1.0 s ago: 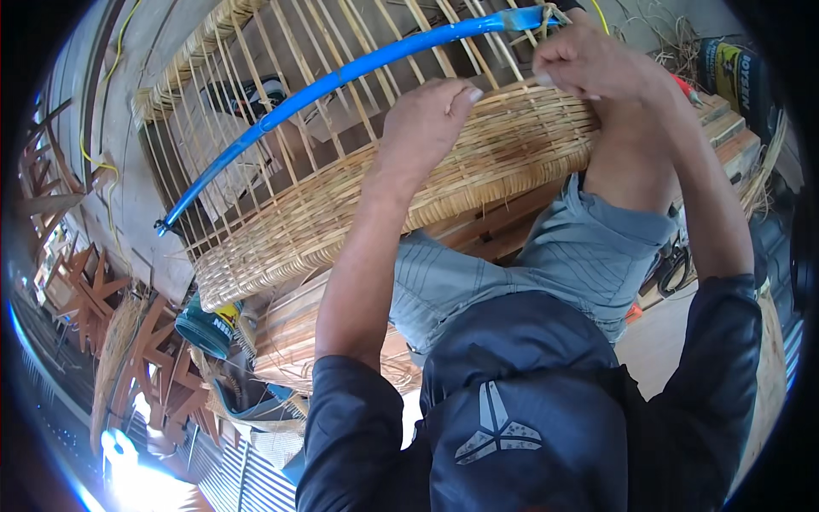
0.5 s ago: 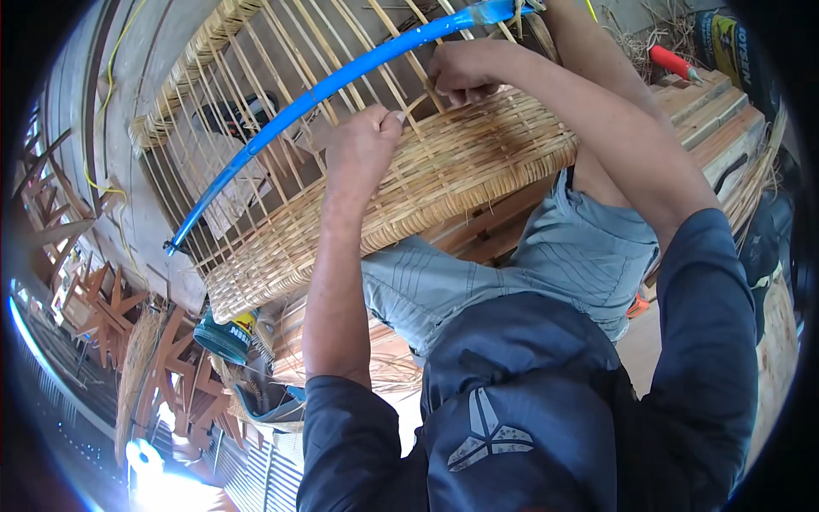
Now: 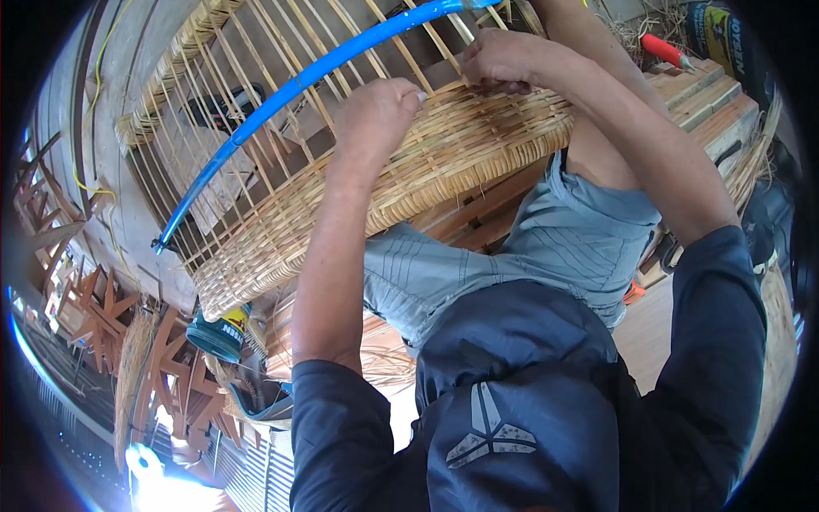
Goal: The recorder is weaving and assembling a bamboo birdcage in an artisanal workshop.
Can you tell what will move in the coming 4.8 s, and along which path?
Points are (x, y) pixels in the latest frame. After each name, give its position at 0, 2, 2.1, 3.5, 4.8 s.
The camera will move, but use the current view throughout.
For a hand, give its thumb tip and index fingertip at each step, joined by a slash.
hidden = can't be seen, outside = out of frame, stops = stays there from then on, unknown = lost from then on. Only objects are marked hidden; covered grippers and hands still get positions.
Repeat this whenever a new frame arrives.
small clear plastic glue cup: hidden (657, 145) (660, 146) (627, 126) hidden
left hand: (420, 98)/(414, 98) (639, 117)/(643, 82) (654, 145)/(669, 111) (690, 225)/(689, 162) unknown
right hand: (476, 82)/(492, 85) (678, 181)/(707, 181) (680, 185)/(711, 184) (668, 199)/(670, 185) (658, 203)/(652, 197)

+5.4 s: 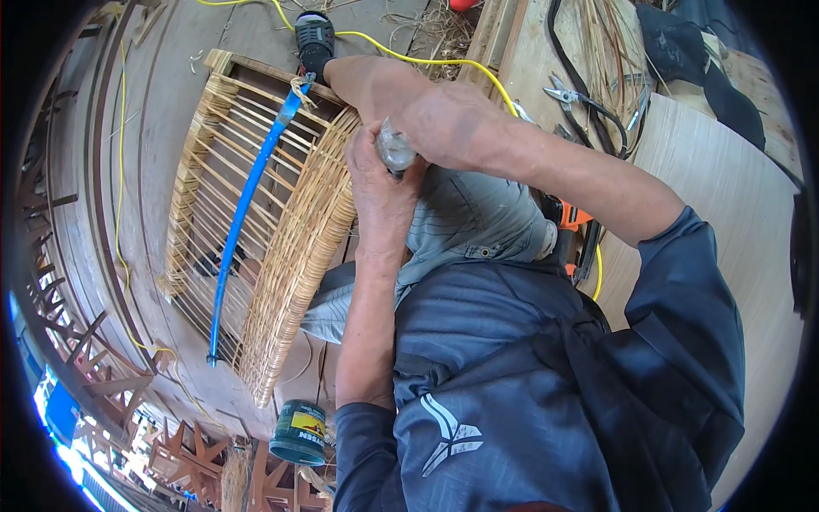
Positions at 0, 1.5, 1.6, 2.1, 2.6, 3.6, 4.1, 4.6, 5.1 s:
small clear plastic glue cup: (394, 147) (545, 66) stops
thin glue applicator stick: hidden hidden hidden (301, 93) (317, 129) (324, 133) (324, 123) (320, 131) (323, 134)
thin bamboo weaving strip: hidden (305, 160) (307, 157) (320, 152) (311, 145) (316, 142) (315, 141) (311, 144) (310, 146)
left hand: (424, 162)/(384, 125) (303, 175)/(301, 170) (303, 168)/(300, 162) (313, 158)/(315, 153) (311, 156)/(317, 154) (315, 154)/(321, 152) (313, 156)/(320, 153) (310, 159)/(314, 152) (308, 160)/(308, 152)
right hand: (408, 131)/(405, 132) (583, 72)/(577, 66) (597, 72)/(591, 67) (321, 86)/(314, 83) (323, 123)/(323, 119) (329, 125)/(328, 123) (331, 116)/(330, 115) (325, 125)/(326, 122) (325, 126)/(331, 123)

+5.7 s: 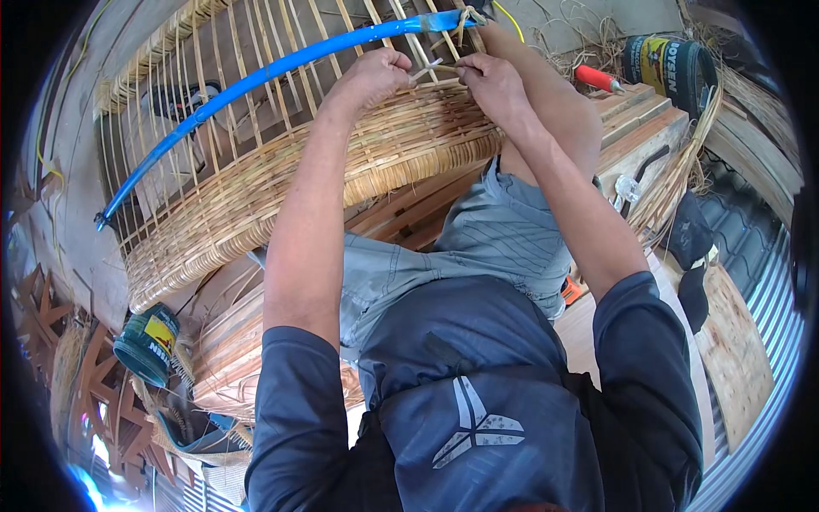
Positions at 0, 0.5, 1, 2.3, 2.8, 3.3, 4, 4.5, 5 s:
thin glue applicator stick: (448, 69) (440, 71) (444, 65) (634, 197) hidden hidden hidden hidden hidden
thin bamboo weaving strip: (425, 70) (422, 67) (421, 67) (403, 71) (410, 73) (404, 79) (396, 83) (429, 82) (407, 87)
left hand: (412, 82)/(409, 71) (411, 81)/(410, 74) (412, 80)/(411, 72) (400, 80)/(400, 81) (403, 83)/(397, 87) (395, 84)/(391, 94) (399, 87)/(399, 83) (419, 84)/(419, 83) (377, 72)/(376, 70)
right hand: (459, 69)/(457, 67) (454, 72)/(451, 65) (454, 71)/(451, 63) (640, 205)/(641, 198) (549, 78)/(538, 67) (434, 82)/(429, 73) (415, 79)/(415, 79) (483, 33)/(482, 38) (483, 58)/(486, 58)

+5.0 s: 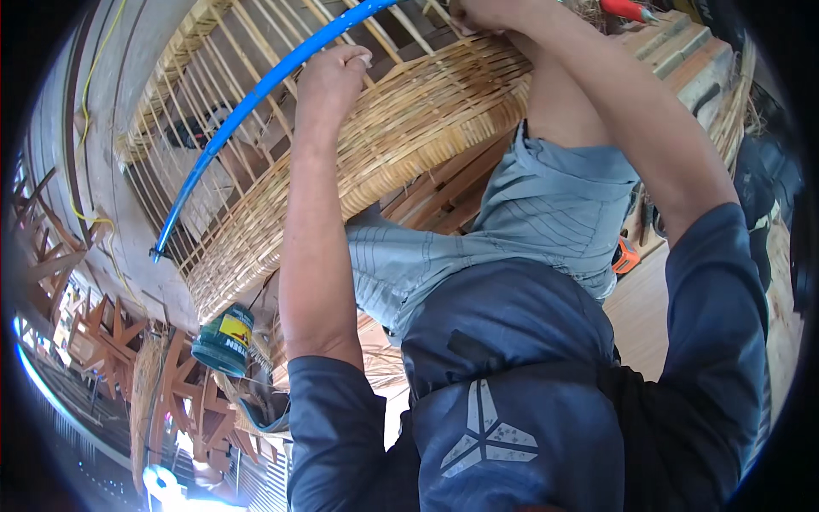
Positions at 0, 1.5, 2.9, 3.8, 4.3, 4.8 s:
woven bamboo frame with blue brace: (282, 122) (282, 122) (280, 137) (302, 116) (303, 119) (311, 122)
left hand: (363, 60)/(365, 57) (399, 72)/(403, 61) (204, 263)/(204, 267) (178, 268)/(187, 265) (182, 277)/(187, 274) (182, 280)/(190, 277)
right hand: (481, 10)/(485, 9) (417, 41)/(405, 40) (447, 34)/(425, 26) (376, 121)/(384, 85) (379, 119)/(386, 81) (381, 121)/(382, 79)

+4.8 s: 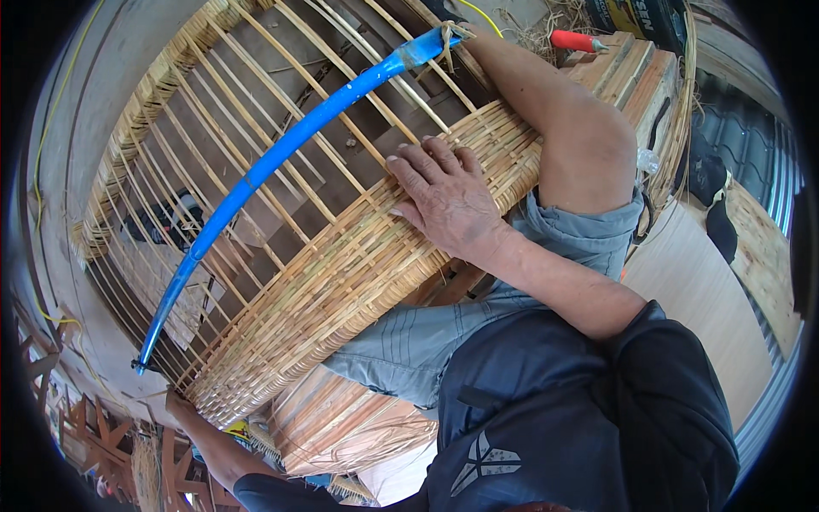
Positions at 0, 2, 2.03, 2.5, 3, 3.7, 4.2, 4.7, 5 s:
woven bamboo frame with blue brace: (294, 205) (260, 232) (258, 235) (226, 291) (203, 323) (216, 274) (125, 381) hidden hidden
left hand: (167, 384)/(174, 380) (436, 172)/(418, 159) (417, 188)/(395, 171) (256, 332)/(218, 317) (204, 372)/(180, 365) (195, 411)/(196, 395) unknown
right hand: (401, 206)/(398, 160) (449, 129)/(439, 117) (442, 134)/(430, 118) (274, 308)/(259, 288) (233, 359)/(202, 336) (478, 139)/(493, 104) (448, 167)/(460, 131) (748, 303)/(786, 230) unknown

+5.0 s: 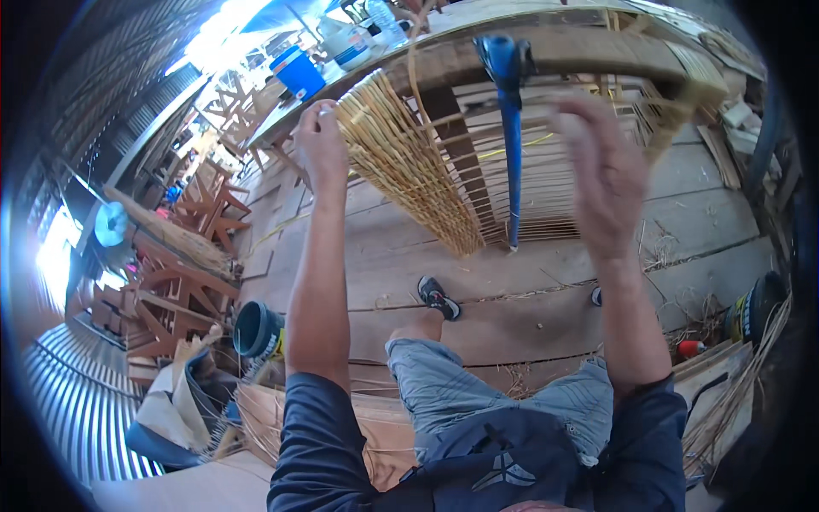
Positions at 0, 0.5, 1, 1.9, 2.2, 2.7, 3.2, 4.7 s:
woven bamboo frame with blue brace: (493, 147) (469, 129) (471, 118) (465, 142) (465, 138) (474, 127) (462, 140) (470, 143)
thin bamboo weaving strip: (415, 58) (415, 58) (400, 59) (390, 96) (383, 94) (381, 93) (385, 90) (345, 80)
left hand: (325, 112)/(334, 111) (325, 122)/(327, 119) (341, 97)/(336, 96) (390, 66)/(382, 66) (377, 65)/(368, 67) (374, 67)/(366, 63) (381, 65)/(371, 58) (386, 86)/(384, 108)
right hand: (565, 127)/(558, 90) (469, 38)/(457, 23) (386, 27)/(392, 4) (433, 110)/(431, 105) (425, 116)/(422, 111) (429, 110)/(420, 100) (425, 143)/(424, 129) (544, 43)/(557, 40)

